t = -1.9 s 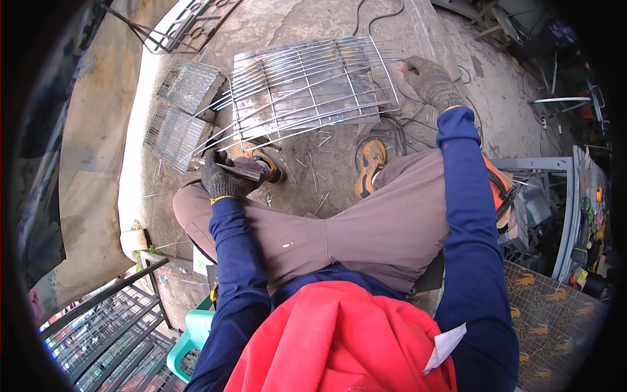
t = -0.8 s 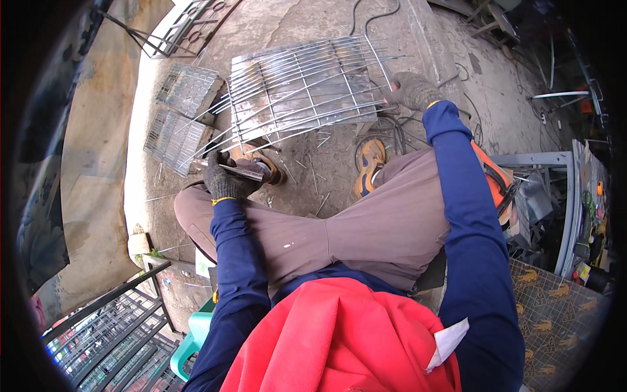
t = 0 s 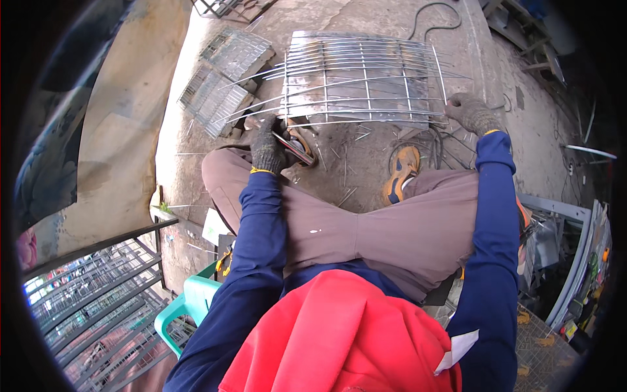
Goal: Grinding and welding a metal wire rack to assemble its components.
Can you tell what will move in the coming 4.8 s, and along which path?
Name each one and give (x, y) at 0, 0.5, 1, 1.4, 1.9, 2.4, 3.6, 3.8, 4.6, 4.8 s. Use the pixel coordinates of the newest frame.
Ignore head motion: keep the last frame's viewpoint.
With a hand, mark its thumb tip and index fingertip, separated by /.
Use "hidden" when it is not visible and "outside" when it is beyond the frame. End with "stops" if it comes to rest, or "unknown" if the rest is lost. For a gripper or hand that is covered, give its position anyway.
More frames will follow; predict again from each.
short metal bar tool: (289, 146) (280, 147) (279, 142) (278, 136) (273, 137) (272, 135) (274, 135) (276, 137) (279, 149) (276, 152)
left hand: (271, 115)/(274, 118) (255, 118)/(259, 122) (255, 120)/(258, 119) (256, 120)/(259, 119) (253, 120)/(258, 121) (252, 118)/(257, 120) (254, 118)/(256, 121) (255, 118)/(260, 119) (249, 123)/(255, 131) (240, 124)/(249, 136)
right hand: (449, 111)/(452, 106) (454, 111)/(456, 107) (454, 113)/(456, 109) (455, 113)/(458, 110) (455, 113)/(461, 111) (455, 113)/(459, 110) (454, 111)/(459, 110) (455, 115)/(459, 113) (457, 106)/(461, 103) (467, 93)/(471, 89)

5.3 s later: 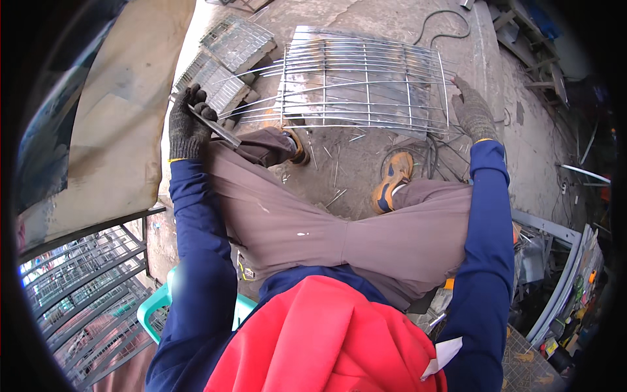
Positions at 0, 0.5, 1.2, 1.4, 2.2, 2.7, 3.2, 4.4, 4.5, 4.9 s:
short metal bar tool: (208, 122) (223, 130) (226, 121) (226, 121) (229, 113) (226, 115) (227, 114) (259, 99) (288, 105) (336, 63)
left hand: (188, 89)/(198, 87) (212, 97)/(219, 98) (225, 90)/(232, 91) (227, 90)/(232, 91) (228, 81)/(231, 85) (225, 84)/(230, 85) (227, 83)/(231, 84) (267, 100)/(271, 102) (282, 113)/(286, 109) (334, 69)/(325, 57)
right hand: (456, 97)/(457, 81) (452, 96)/(452, 86) (452, 94)/(461, 92) (450, 93)/(460, 91) (450, 94)/(460, 91) (450, 92)/(457, 89) (457, 91)/(465, 90) (513, 126)/(516, 128) (514, 140)/(516, 142) (496, 126)/(499, 125)

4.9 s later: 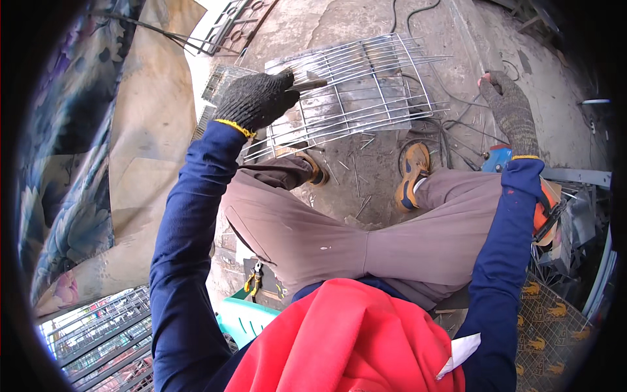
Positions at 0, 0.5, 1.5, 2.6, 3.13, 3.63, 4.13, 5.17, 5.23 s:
short metal bar tool: (297, 88) (310, 70) (321, 78) stops
left hand: (295, 94)/(287, 86) (300, 63)/(294, 59) (315, 61)/(308, 55) (320, 52)/(316, 52) (314, 55)/(311, 54) (328, 51)/(326, 46) (326, 53)/(318, 46) (318, 60)/(315, 49) (317, 59)/(314, 49)
right hand: (482, 84)/(487, 81) (471, 72)/(477, 70) (468, 79)/(474, 76) (450, 89)/(454, 83) (447, 94)/(451, 89) (475, 99)/(479, 94) (571, 214)/(576, 221) unknown

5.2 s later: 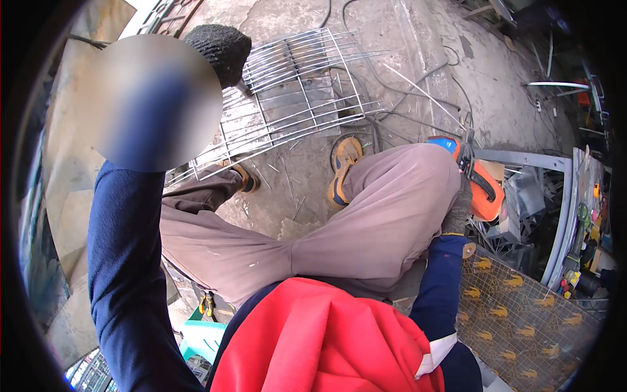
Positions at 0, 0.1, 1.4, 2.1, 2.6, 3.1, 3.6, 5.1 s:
welding electrode holder with rod: hidden hidden (448, 134) (443, 130) (465, 141) (425, 209) (397, 203) (392, 201)
left hand: (238, 67)/(236, 55) (238, 67)/(235, 55) (230, 68)/(223, 59) (228, 62)/(222, 55) (232, 60)/(228, 55) (227, 63)/(225, 60) stops

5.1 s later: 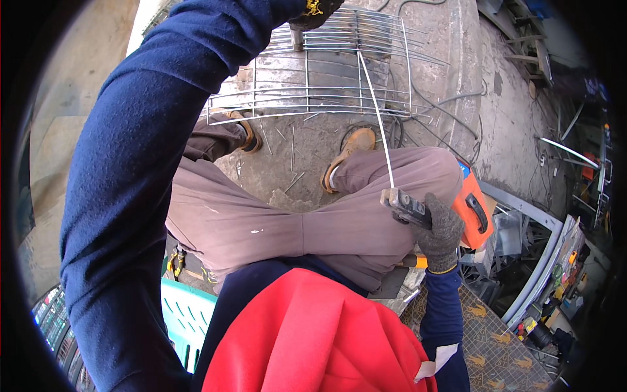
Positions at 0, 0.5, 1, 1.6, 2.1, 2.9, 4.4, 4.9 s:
welding electrode holder with rod: (408, 207) (407, 207) (408, 206) (412, 208) (409, 206) (412, 208) (416, 206) (423, 204)
left hand: (298, 8)/(294, 3) (299, 7)/(294, 2) (297, 8)/(294, 2) (298, 8)/(296, 2) (295, 10)/(293, 4) (291, 10)/(287, 4) (289, 12)/(285, 4) (241, 20)/(237, 12)

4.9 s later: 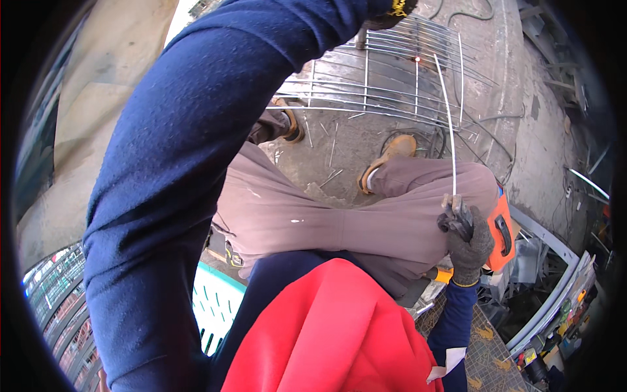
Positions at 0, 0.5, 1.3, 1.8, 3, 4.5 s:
short metal bar tool: (362, 38) (359, 43) (291, 13) (278, 30) (262, 41) (276, 40)
welding electrode holder with rod: (458, 218) (461, 217) (467, 225) (468, 231) (468, 232) (422, 209)
left hand: (310, 9)/(306, 1) (285, 12)/(281, 5) (265, 3)/outside (263, 28)/(252, 24) (242, 40)/(244, 31) (269, 28)/(253, 20)
right hand: (454, 225)/(471, 208) (456, 227)/(473, 207) (465, 233)/(476, 216) (469, 239)/(479, 221) (469, 240)/(479, 220) (434, 220)/(452, 191)

